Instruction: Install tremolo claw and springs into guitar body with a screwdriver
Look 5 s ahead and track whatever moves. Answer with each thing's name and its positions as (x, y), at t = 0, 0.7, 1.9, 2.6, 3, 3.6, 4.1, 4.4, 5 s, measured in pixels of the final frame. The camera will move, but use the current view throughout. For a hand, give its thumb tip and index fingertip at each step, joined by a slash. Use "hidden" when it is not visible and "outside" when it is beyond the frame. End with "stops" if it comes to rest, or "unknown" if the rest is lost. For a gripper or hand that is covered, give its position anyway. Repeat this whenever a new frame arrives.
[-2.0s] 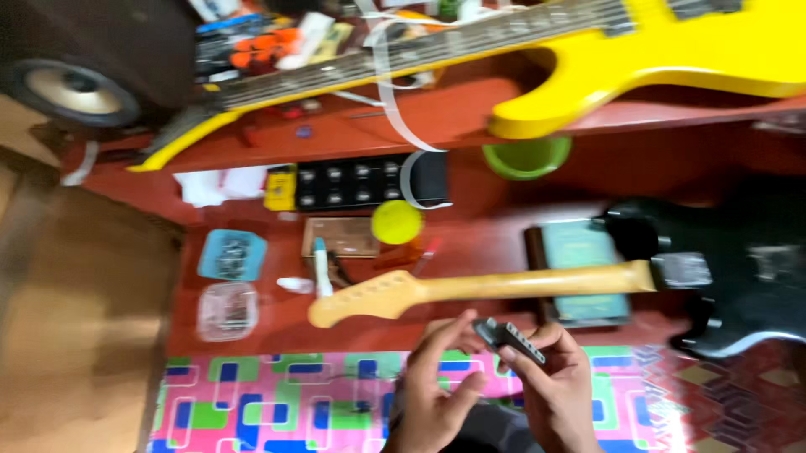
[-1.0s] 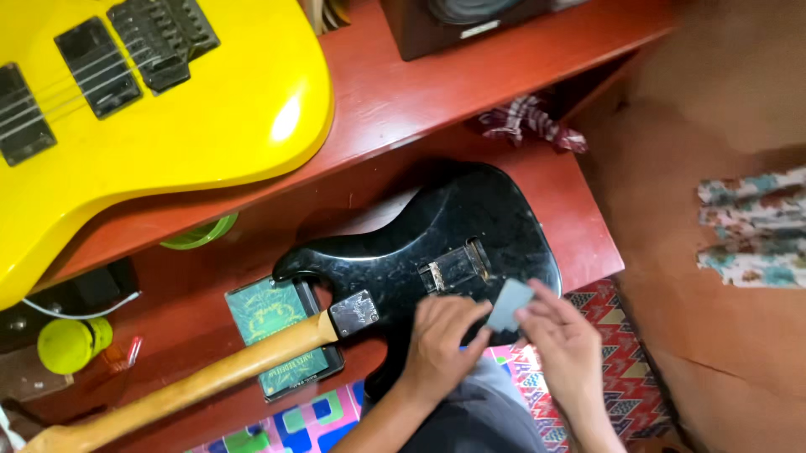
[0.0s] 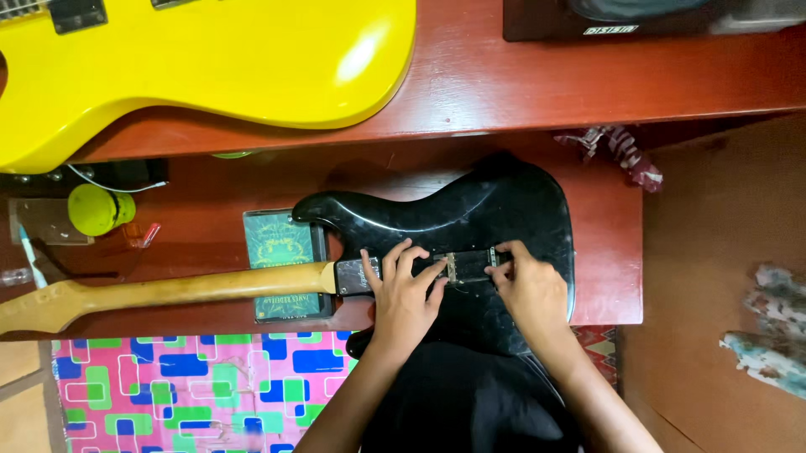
left hand: (446, 278)/(445, 265) (446, 279)/(444, 264) outside outside outside outside outside outside outside
right hand: (492, 271)/(499, 255) (497, 281)/(516, 277) (102, 449)/(115, 450) outside outside outside outside outside outside

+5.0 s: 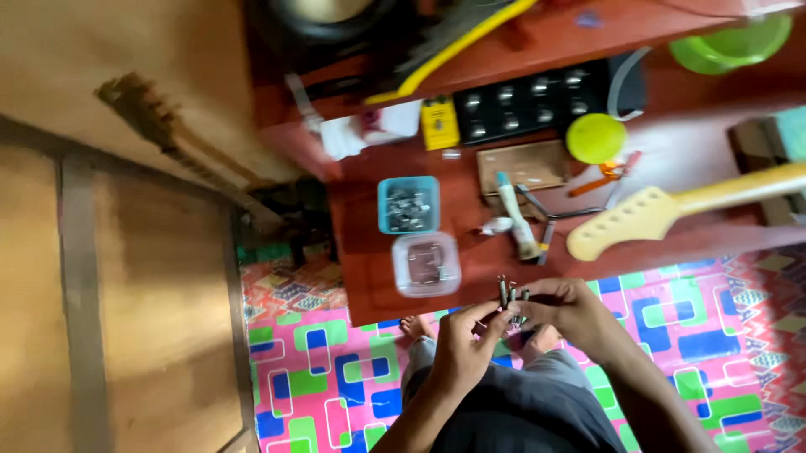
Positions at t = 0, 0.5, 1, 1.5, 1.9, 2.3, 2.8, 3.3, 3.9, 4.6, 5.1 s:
metal tremolo spring: (524, 306) (739, 253) outside outside outside outside outside outside outside outside outside
metal tremolo spring: (513, 298) hidden hidden hidden hidden hidden hidden hidden outside outside outside
metal tremolo spring: (502, 293) (735, 233) outside outside outside outside outside outside outside outside outside
left hand: (511, 312)/(517, 305) outside outside outside outside outside outside outside outside outside outside
right hand: (511, 309)/(505, 309) outside outside outside outside outside outside outside outside outside outside

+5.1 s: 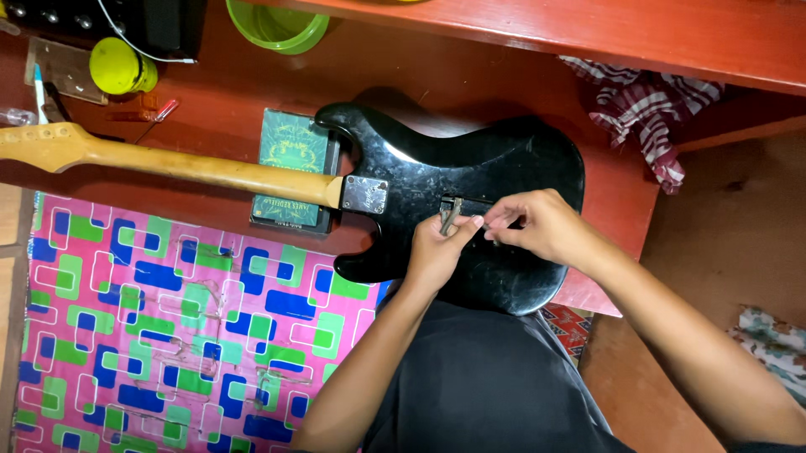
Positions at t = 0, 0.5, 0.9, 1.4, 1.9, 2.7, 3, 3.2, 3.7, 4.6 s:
metal tremolo spring: (492, 235) (487, 221) (483, 226) (474, 226) (473, 227) (480, 230) stops
metal tremolo spring: (453, 215) (438, 217) (446, 222) (447, 222) (447, 227) (442, 221) (445, 222) (449, 221) (493, 232) (522, 216)
metal tremolo spring: (446, 216) (434, 215) (443, 218) (444, 219) (445, 223) (440, 218) (443, 218) (447, 217) (490, 230) (472, 224)
left hand: (481, 221)/(475, 223) (437, 218)/(443, 206) (442, 222)/(442, 221) (444, 222)/(443, 228) (444, 225)/(438, 242) (440, 220)/(446, 210) (446, 217)/(449, 211) (449, 219)/(455, 210) (483, 249)/(492, 238) (504, 235)/(507, 226)
right hand: (494, 241)/(485, 228) (503, 231)/(492, 223) (497, 235)/(488, 229) (488, 234)/(481, 226) (482, 232)/(478, 227) (498, 222)/(505, 219) (500, 221)/(506, 224) (507, 214)/(518, 228) (490, 249)/(498, 232) (519, 220)/(521, 193)

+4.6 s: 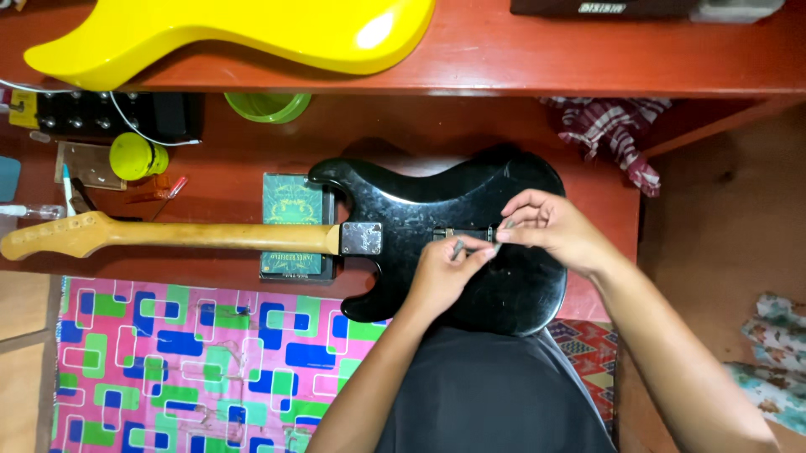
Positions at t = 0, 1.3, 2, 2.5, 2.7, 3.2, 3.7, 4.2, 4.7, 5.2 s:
metal tremolo spring: (502, 235) (462, 241) (459, 240) (469, 239) (468, 241) stops
metal tremolo spring: (457, 249) (431, 238) (430, 239) (436, 244) (441, 247) (452, 251) (454, 246) (452, 246) (453, 245) (455, 240)
left hand: (488, 255)/(490, 247) (435, 237)/(433, 236) (434, 241)/(432, 237) (442, 248)/(442, 238) (443, 249)/(445, 243) (451, 250)/(454, 249) (450, 249)/(451, 247) (448, 249)/(452, 248) (448, 248)/(452, 251) (454, 243)/(449, 250)
right hand: (499, 239)/(498, 214) (460, 253)/(458, 241) (461, 249)/(457, 240) (466, 246)/(460, 241) (468, 246)/(461, 237) (471, 246)/(465, 239) (497, 241)/(494, 233) (478, 229)/(482, 244) (484, 237)/(481, 243) (486, 250)/(483, 240)

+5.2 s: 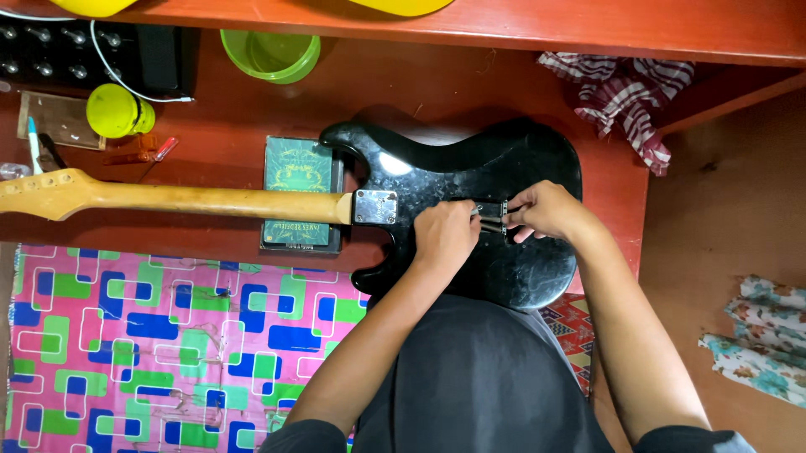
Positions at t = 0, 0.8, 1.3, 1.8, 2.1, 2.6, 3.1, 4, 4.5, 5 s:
metal tremolo spring: (476, 211) (488, 225) (506, 220) (491, 199) (489, 199) (484, 206) (481, 206) (480, 204) (489, 205) (489, 205)
left hand: (475, 214)/(469, 222) (493, 226)/(514, 198) (499, 223)/(494, 207) (485, 202)/(480, 194) (485, 201)/(481, 194) (483, 211)/(484, 206) (461, 211)/(459, 208) (462, 222)/(463, 216) stops
right hand: (511, 220)/(504, 212) (487, 257)/(487, 238) (516, 229)/(514, 208) (500, 202)/(495, 201) (498, 205)/(496, 207) (497, 214)/(496, 206) (495, 211)/(495, 207) (495, 209)/(501, 209) (524, 225)/(519, 213) (514, 227)/(514, 207)

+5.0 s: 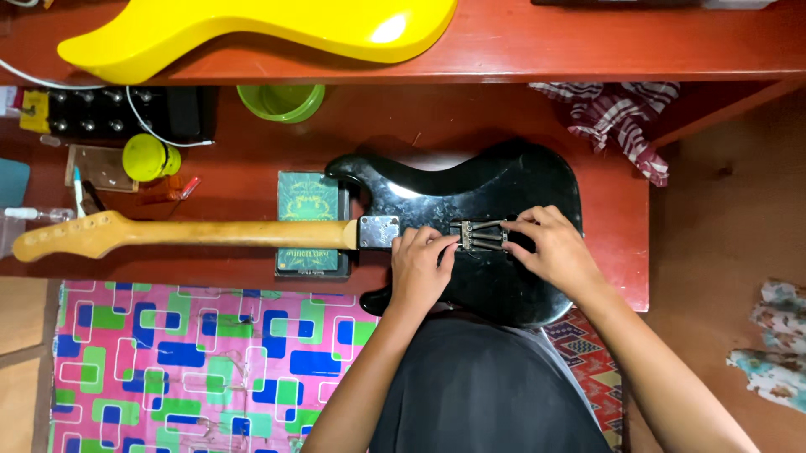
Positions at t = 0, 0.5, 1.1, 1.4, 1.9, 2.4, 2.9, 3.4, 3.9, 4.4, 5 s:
red-handled screwdriver: (184, 195) (184, 195) (184, 195) (184, 195) (184, 195) (184, 195) (184, 195) (184, 195) (231, 226) (297, 268) (552, 256)
left hand: (454, 248)/(458, 241) (492, 242)/(495, 240) (491, 247)/(486, 247) (488, 249)/(485, 248) (476, 241)/(483, 236) (454, 248)/(460, 235) (442, 252)/(455, 241) (252, 236)/(261, 226) (186, 189)/(193, 190) (260, 267)/(254, 261) (479, 233)/(475, 232)
right hand: (508, 247)/(507, 228) (507, 246)/(504, 233) (514, 233)/(515, 225) (507, 232)/(513, 226) (506, 239)/(514, 236) (485, 253)/(481, 236) (482, 253)/(479, 238) (271, 274)/(266, 265) (178, 263)/(180, 251) (301, 267)/(302, 266) (583, 249)/(572, 245)

